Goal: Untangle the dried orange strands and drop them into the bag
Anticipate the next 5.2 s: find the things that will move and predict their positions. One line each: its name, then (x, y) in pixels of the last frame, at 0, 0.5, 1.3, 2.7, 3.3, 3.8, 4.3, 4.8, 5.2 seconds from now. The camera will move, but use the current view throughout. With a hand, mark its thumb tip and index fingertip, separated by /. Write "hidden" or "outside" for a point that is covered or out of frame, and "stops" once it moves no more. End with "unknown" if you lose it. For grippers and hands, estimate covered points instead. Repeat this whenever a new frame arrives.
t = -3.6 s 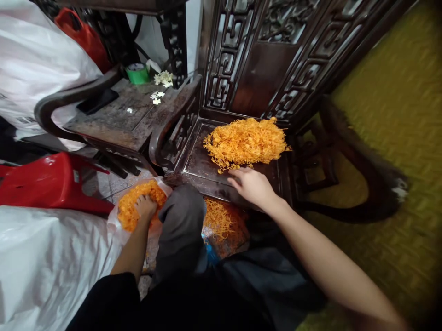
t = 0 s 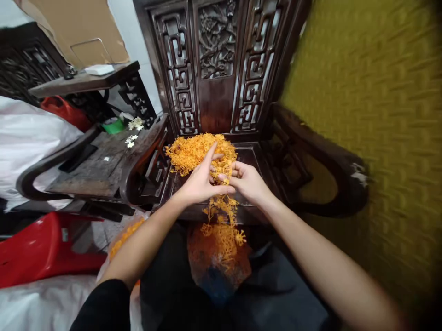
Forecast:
branched orange strand: (224, 198) (241, 204) (233, 210) (240, 189) (240, 192) (238, 203) (241, 216) (239, 204) (239, 206)
left hand: (236, 192)/(220, 143) (247, 184)/(238, 166) (213, 164)/(218, 169) (231, 156)/(230, 163) (190, 134)/(192, 150) (233, 163)/(223, 175) (209, 145)/(207, 152) (232, 172)/(223, 176) (241, 182)/(229, 182)
right hand: (217, 179)/(228, 176) (223, 179)/(229, 180) (229, 193)/(229, 195) (236, 170)/(242, 175) (235, 177)/(249, 186) (224, 186)/(235, 194) (219, 203)/(234, 206) (221, 195)/(233, 200) (225, 192)/(228, 196)

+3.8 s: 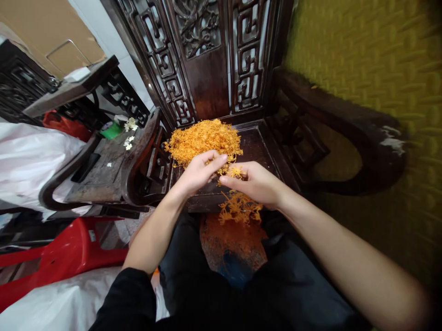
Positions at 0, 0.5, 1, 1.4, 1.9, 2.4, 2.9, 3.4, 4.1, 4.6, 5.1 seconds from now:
branched orange strand: (236, 195) (242, 208) (239, 196) (240, 197) (257, 180) (277, 164) (273, 168) (274, 170) (266, 172) (242, 176) (223, 185)
left hand: (226, 153)/(218, 167) (197, 137)/(198, 144) (226, 162)/(218, 168) (239, 171)/(227, 172) (194, 137)/(193, 144) (227, 188)/(215, 181) (238, 182)/(235, 178) (232, 178)/(230, 180) (221, 177)/(218, 179) (198, 161)/(203, 155) (220, 155)/(217, 159)
right hand: (218, 179)/(233, 185) (217, 197)/(235, 197) (220, 188)/(233, 191) (223, 184)/(228, 187) (240, 152)/(246, 160) (296, 121)/(290, 131) (279, 124)/(276, 134) (283, 121)/(279, 132) (272, 119)/(267, 134) (256, 126)/(245, 119) (219, 168)/(222, 147)

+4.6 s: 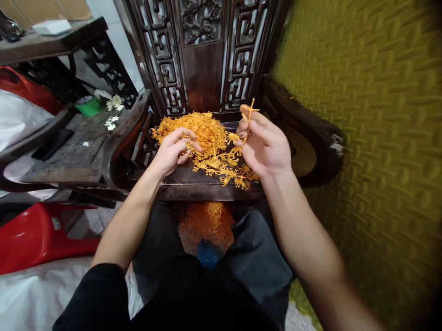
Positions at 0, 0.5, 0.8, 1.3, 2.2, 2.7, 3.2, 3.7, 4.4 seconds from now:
branched orange strand: (229, 162) (212, 169) (212, 172) (209, 175) (208, 158) (257, 138) (237, 148) (221, 152) (215, 156)
left hand: (190, 147)/(196, 141) (213, 141)/(209, 146) (210, 142)/(208, 142) (202, 132)/(197, 140) (218, 149)/(212, 148) (222, 161)/(212, 168) (209, 139)/(202, 151) (211, 132)/(209, 146) (215, 140)/(213, 133)
right hand: (248, 116)/(238, 111) (212, 151)/(215, 134) (203, 155)/(214, 152) (197, 155)/(212, 151) (213, 138)/(216, 133) (269, 107)/(261, 122) (249, 114)/(248, 124) (241, 118)/(235, 131) (218, 140)/(224, 130)

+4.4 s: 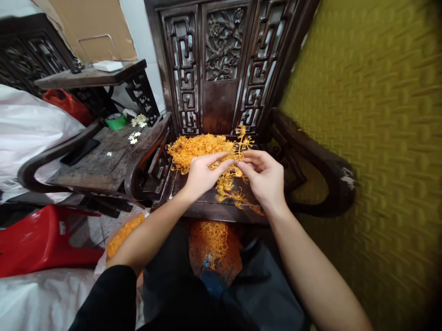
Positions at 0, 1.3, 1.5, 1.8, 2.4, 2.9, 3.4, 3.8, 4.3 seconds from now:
branched orange strand: (233, 177) (234, 182) (232, 185) (245, 176) (243, 193) (233, 202) (237, 209) (235, 185) (241, 182)
handful of orange strand bits: hidden hidden hidden hidden hidden hidden (161, 136) (219, 167) (201, 163)
left hand: (235, 163)/(232, 155) (230, 159)/(222, 168) (239, 167)/(221, 179) (222, 153)/(224, 160) (199, 134)/(196, 140) (201, 137)/(197, 143) (186, 129)/(186, 138) (239, 168)/(229, 168) (212, 149)/(215, 159)
right hand: (237, 162)/(242, 154) (239, 159)/(241, 175) (235, 158)/(237, 168) (253, 151)/(252, 158) (231, 168)/(241, 178) (219, 184)/(236, 190) (221, 191)/(232, 197) (243, 165)/(241, 156) (249, 158)/(256, 156)

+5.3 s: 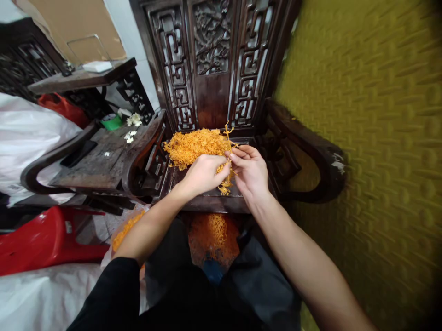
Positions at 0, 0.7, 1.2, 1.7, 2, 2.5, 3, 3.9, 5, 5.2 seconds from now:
branched orange strand: (227, 164) (232, 162) (236, 160) (240, 153) (224, 163) (218, 171) (217, 182) (227, 167) (231, 170) (231, 173)
left hand: (233, 168)/(225, 180) (146, 226)/(141, 226) (209, 174)/(203, 179) (243, 172)/(250, 153) (230, 152)/(230, 154) (221, 151)/(222, 144) (220, 151)/(222, 145) (226, 159)/(227, 166) (240, 169)/(236, 162) (235, 166)/(232, 175)

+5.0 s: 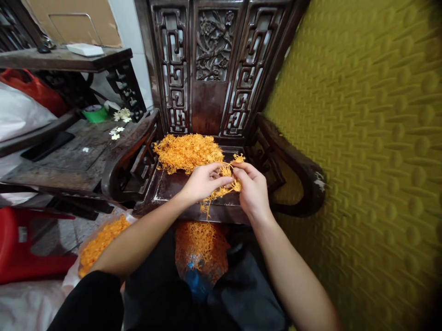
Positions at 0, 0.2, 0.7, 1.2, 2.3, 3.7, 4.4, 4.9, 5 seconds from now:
branched orange strand: (225, 179) (225, 183) (232, 180) (231, 186) (223, 190) (225, 181) (230, 180) (241, 182) (243, 184)
handful of orange strand bits: hidden hidden hidden (209, 169) hidden (215, 178) stops
left hand: (234, 180)/(230, 172) (230, 176)/(225, 185) (232, 186)/(225, 199) (210, 164)/(220, 161) (194, 143)/(194, 151) (234, 178)/(225, 180) (237, 181)/(225, 193) (233, 183)/(235, 173) (235, 186)/(237, 174)
right hand: (233, 168)/(232, 164) (229, 167)/(227, 169) (241, 160)/(247, 169) (240, 165)/(239, 170) (220, 174)/(224, 183) (229, 171)/(233, 159) (234, 158)/(242, 155) (253, 162)/(259, 155) (252, 162)/(258, 155)

